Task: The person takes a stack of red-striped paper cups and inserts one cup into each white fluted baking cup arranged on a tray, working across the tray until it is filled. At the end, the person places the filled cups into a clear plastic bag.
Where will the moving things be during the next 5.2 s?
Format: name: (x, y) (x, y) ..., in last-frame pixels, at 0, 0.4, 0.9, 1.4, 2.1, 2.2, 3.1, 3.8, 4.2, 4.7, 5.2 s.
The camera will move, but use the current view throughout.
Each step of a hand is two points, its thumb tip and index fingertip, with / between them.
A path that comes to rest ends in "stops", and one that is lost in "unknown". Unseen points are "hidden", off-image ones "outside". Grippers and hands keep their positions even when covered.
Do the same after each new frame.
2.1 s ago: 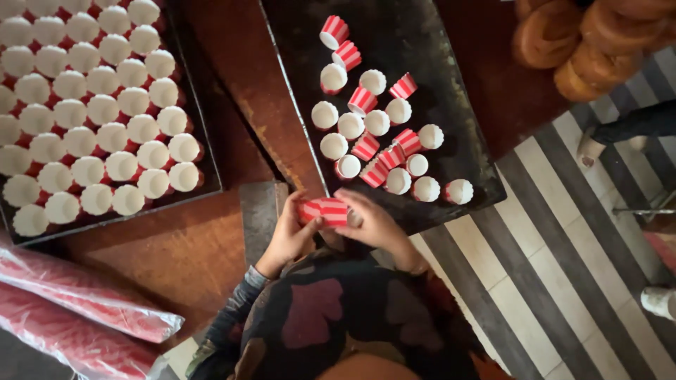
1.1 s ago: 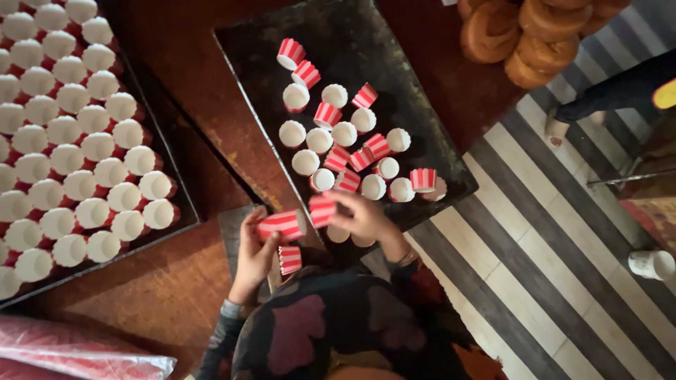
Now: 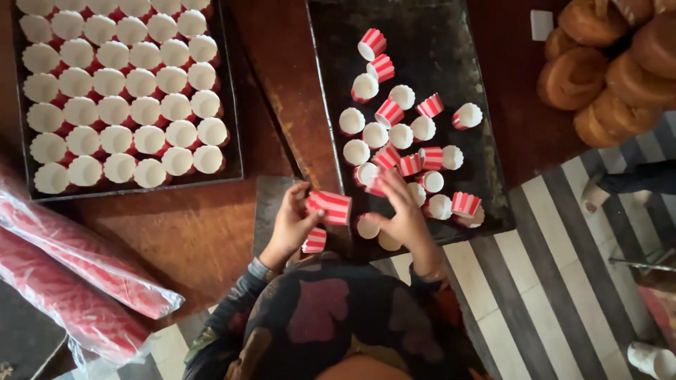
red-striped paper cup: hidden hidden hidden hidden hidden hidden (342, 205) (411, 202) (414, 213) (418, 227) (412, 231)
left hand: (322, 211)/(309, 184) (324, 210)/(309, 181) (320, 212)/(310, 184) (328, 216)/(313, 182) (323, 213)/(310, 183) (323, 213)/(311, 183) (326, 211)/(315, 183) (334, 195)/(329, 167) (445, 266)/(472, 257) outside/(527, 365) (395, 339)/(427, 309)
right hand: (366, 214)/(379, 177) (362, 221)/(366, 191) (345, 227)/(349, 197) (341, 229)/(350, 194) (343, 227)/(354, 197) (349, 225)/(359, 195) (358, 223)/(387, 181) (407, 218)/(423, 192) (415, 232)/(433, 208) (413, 236)/(431, 225) (410, 234)/(420, 233)

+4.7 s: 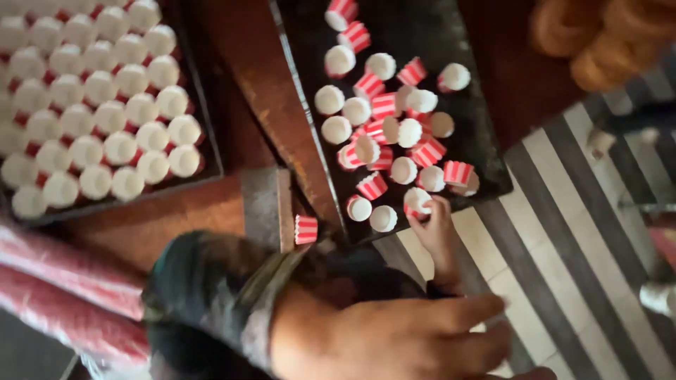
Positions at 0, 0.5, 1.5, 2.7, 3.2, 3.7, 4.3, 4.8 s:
red-striped paper cup: (359, 208) (359, 208) (358, 180) (343, 156) stops
red-striped paper cup: (383, 218) (383, 218) (368, 219) (366, 227) stops
red-striped paper cup: (417, 203) (411, 207) (387, 203) (387, 214) stops
red-striped paper cup: (372, 186) (372, 186) (372, 186) (392, 178) (372, 172) (379, 170) stops
red-striped paper cup: (402, 170) (402, 170) (402, 170) (402, 170) (402, 170) (412, 169) (413, 208) (412, 210)
red-striped paper cup: (431, 178) (431, 178) (431, 178) (431, 178) (431, 178) (446, 181) (437, 202) (437, 202)
left hand: outside/(531, 374) (387, 352)/(419, 321) (356, 178)/(360, 166) (353, 178)/(349, 179) (321, 202)/(333, 188) (241, 221)/(240, 215) stops
right hand: (412, 213)/(430, 202) (409, 212)/(419, 210) (378, 208)/(389, 192) (388, 194)/(386, 192) (380, 186)/(374, 175) (408, 189)/(420, 173) (410, 214)/(420, 213) (457, 183)/(464, 182)

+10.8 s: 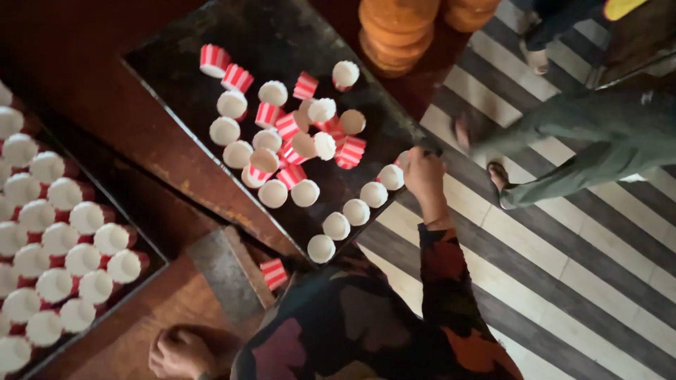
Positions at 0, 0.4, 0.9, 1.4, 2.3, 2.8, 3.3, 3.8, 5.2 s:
red-striped paper cup: (305, 193) (305, 193) (305, 193) (305, 193) (316, 216) (290, 237) stops
red-striped paper cup: (350, 152) (352, 149) (383, 128) (378, 143) stops
red-striped paper cup: hidden hidden (338, 140) (337, 140) (295, 199) (298, 203) (313, 217) stops
red-striped paper cup: hidden hidden hidden hidden (295, 154) (295, 154) (295, 154) (295, 154) (328, 186)
left hand: (173, 349)/(171, 350) (176, 322)/(174, 320) (157, 329)/(137, 343) (149, 330)/(131, 345) (149, 342)/(127, 356) (149, 339)/(127, 355) (149, 342)/(129, 359) stops
right hand: (409, 160)/(411, 155) (352, 160)/(346, 127) (374, 140)/(389, 114) (345, 140)/(343, 123) (310, 207)/(309, 203) (292, 213)/(303, 212) (308, 218)/(313, 212) (308, 185)/(310, 167) (330, 171)/(322, 169)

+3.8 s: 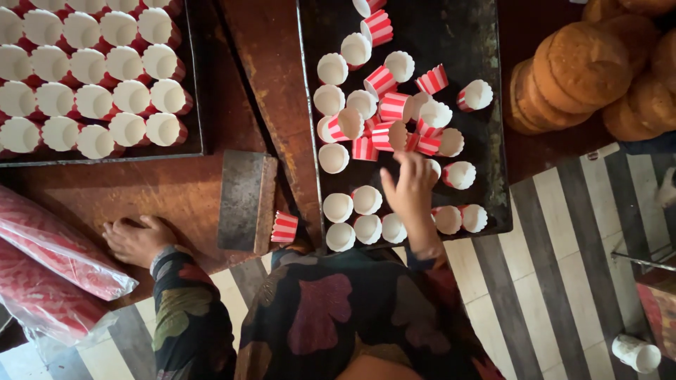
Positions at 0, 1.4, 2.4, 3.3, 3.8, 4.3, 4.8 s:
red-striped paper cup: (389, 136) (391, 182) (387, 190) (387, 190) (387, 190) (393, 190) (400, 190)
red-striped paper cup: hidden (402, 140) (382, 140) (385, 162) (391, 165) (398, 192) (399, 197)
right hand: (384, 169)/(397, 155) (403, 169)/(398, 164) (383, 168)/(387, 161) (389, 181)/(386, 174) (394, 182)/(393, 181) (409, 187)/(413, 185) (410, 193)/(428, 181)

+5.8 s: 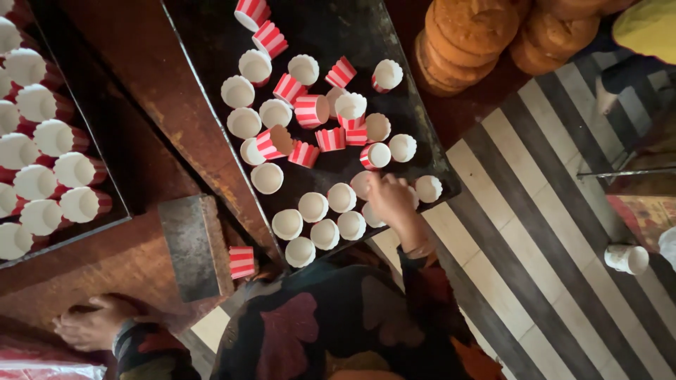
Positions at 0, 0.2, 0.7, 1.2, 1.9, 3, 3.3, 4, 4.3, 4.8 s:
red-striped paper cup: (375, 156) (375, 156) (372, 155) (418, 153) (393, 176) (378, 180) (378, 180) hidden hidden hidden
red-striped paper cup: (351, 108) (351, 108) (351, 108) (351, 108) (351, 108) (351, 108) (355, 113) (396, 132) stops
left hand: (94, 304)/(68, 311) (90, 304)/(64, 313) (90, 306)/(64, 314) (86, 310)/(55, 320) (89, 308)/(69, 312) (86, 308)/(64, 318) (86, 310)/(60, 321) (83, 308)/(62, 316) (86, 309)/(61, 318) (85, 311)/(62, 322)
right hand: (370, 189)/(372, 178) (387, 170)/(387, 163) (378, 160)/(366, 147) (405, 165)/(429, 139) (381, 194)/(391, 189) (362, 147)/(366, 124) (348, 132)/(353, 127) (352, 150)/(360, 145) (363, 150)/(367, 148) (321, 152)/(317, 142)

